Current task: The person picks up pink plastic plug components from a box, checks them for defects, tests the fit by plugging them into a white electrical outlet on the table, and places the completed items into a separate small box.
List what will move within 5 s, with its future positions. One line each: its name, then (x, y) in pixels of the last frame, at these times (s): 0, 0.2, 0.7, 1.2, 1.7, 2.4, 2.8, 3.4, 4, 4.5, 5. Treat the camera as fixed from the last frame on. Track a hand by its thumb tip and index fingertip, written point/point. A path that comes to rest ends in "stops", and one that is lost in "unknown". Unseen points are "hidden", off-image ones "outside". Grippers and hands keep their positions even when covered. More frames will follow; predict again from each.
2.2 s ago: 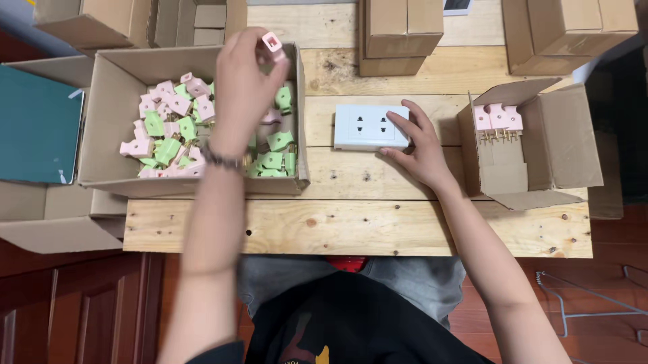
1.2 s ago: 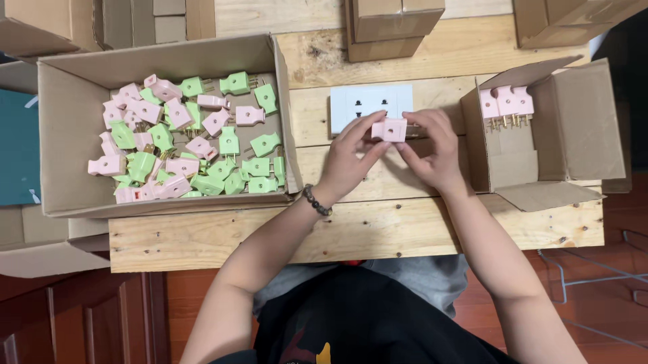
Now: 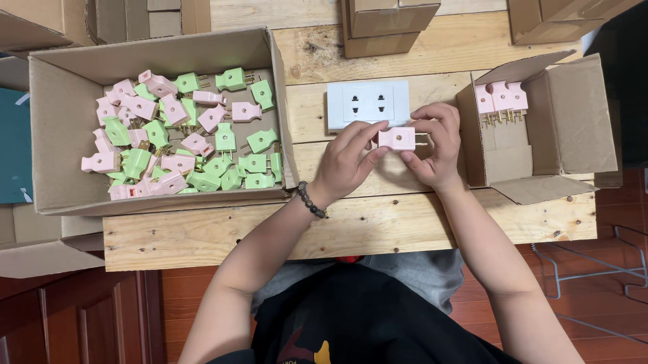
left hand: (384, 149)/(386, 120) (383, 146)/(385, 117) (381, 146)/(392, 119) (393, 155)/(387, 121) (387, 157)/(381, 124) (390, 152)/(381, 118) (391, 157)/(385, 125) (395, 166)/(398, 134) (383, 152)/(380, 132) (378, 148)/(377, 128) (390, 148)/(381, 125)
right hand: (401, 154)/(409, 127) (399, 152)/(408, 122) (388, 158)/(401, 133) (395, 147)/(408, 115) (396, 154)/(406, 128) (405, 143)/(409, 120) (397, 156)/(401, 124) (392, 152)/(398, 124) (401, 150)/(406, 123) (397, 151)/(410, 129) (404, 142)/(416, 115)

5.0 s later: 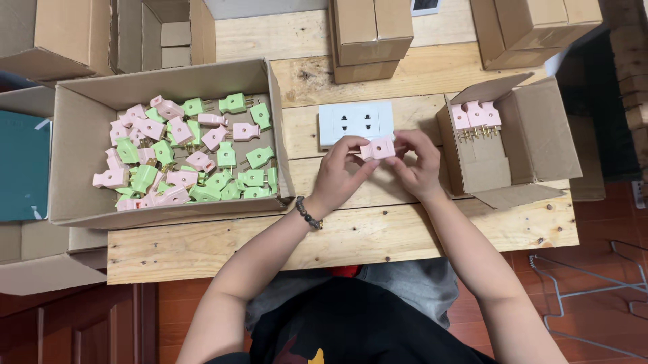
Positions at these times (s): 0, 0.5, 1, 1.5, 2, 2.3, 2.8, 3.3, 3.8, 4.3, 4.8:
pink plastic plug: (378, 150) (345, 120) (349, 117) (354, 113) (358, 110) (360, 120) hidden hidden hidden (359, 202) (383, 255)
left hand: (374, 161)/(366, 141) (330, 126)/(333, 122) (350, 109)/(352, 115) (345, 108)/(347, 121) (359, 122)/(355, 101) (354, 114)/(360, 123) (375, 121)/(370, 113) (381, 124)/(382, 124) (372, 132)/(368, 113) (373, 219)/(364, 188) (390, 279)/(388, 217)
right hand: (387, 156)/(396, 132) (368, 152)/(387, 111) (367, 153)/(375, 115) (357, 164)/(366, 121) (354, 170)/(356, 132) (356, 168)/(358, 130) (357, 168)/(356, 136) (358, 168)/(360, 141) (357, 166)/(361, 138) (396, 166)/(382, 140) (387, 264)/(392, 249)

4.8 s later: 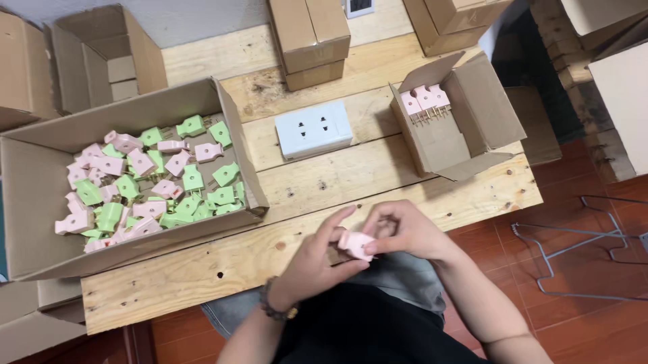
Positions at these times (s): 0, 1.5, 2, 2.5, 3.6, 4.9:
pink plastic plug: (356, 245) (445, 97) (441, 92) stops
pink plastic plug: (172, 146) (172, 146) (172, 146) (172, 146) hidden (325, 158)
left hand: (366, 267)/(354, 208) (322, 251)/(324, 244) (322, 250)/(324, 243) (322, 251)/(323, 244) (186, 138)/(188, 130) (315, 166)/(306, 145)
right hand: (363, 253)/(366, 238) (442, 97)/(447, 94) (450, 97)/(446, 88) (439, 128)/(430, 122) (311, 158)/(304, 157) (357, 141)/(326, 144)

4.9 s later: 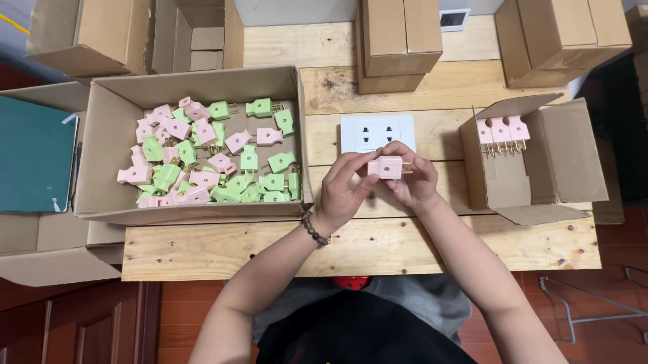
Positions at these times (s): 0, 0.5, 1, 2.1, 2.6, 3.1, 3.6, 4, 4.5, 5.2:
left hand: (377, 174)/(374, 151) (371, 169)/(368, 146) (379, 176)/(371, 160) (389, 182)/(388, 162) (387, 182)/(380, 157) (385, 181)/(385, 163) (387, 182)/(376, 157) (379, 173)/(379, 153) (390, 185)/(384, 155) (388, 181)/(383, 154)
right hand: (419, 157)/(384, 153) (414, 159)/(393, 146) (413, 152)/(387, 145) (390, 160)/(372, 153) (378, 173)/(366, 163) (398, 155)/(382, 150) (411, 161)/(402, 163) (406, 165)/(397, 163) (416, 167)/(396, 168) (413, 164)/(388, 165)

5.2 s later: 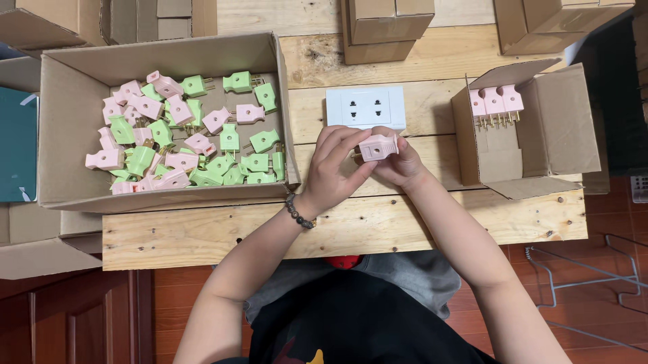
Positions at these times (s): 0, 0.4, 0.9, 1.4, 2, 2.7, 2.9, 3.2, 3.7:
pink plastic plug: (378, 149) (374, 141) (374, 140) (371, 141) (374, 139) (363, 145) (366, 150) (371, 144) (370, 142)
left hand: (375, 160)/(369, 130) (369, 154)/(364, 120) (369, 154)/(361, 118) (368, 156)/(362, 126) (367, 151)/(365, 123) (367, 153)/(366, 140) (370, 164)/(365, 147) (370, 159)/(359, 142) (365, 150)/(353, 150)
right hand: (402, 140)/(376, 143) (396, 133)/(358, 127) (396, 134)/(361, 126) (390, 137)/(359, 126) (392, 135)/(365, 123) (385, 133)/(352, 117) (375, 139)/(354, 130) (398, 137)/(379, 125) (390, 142)/(374, 124)

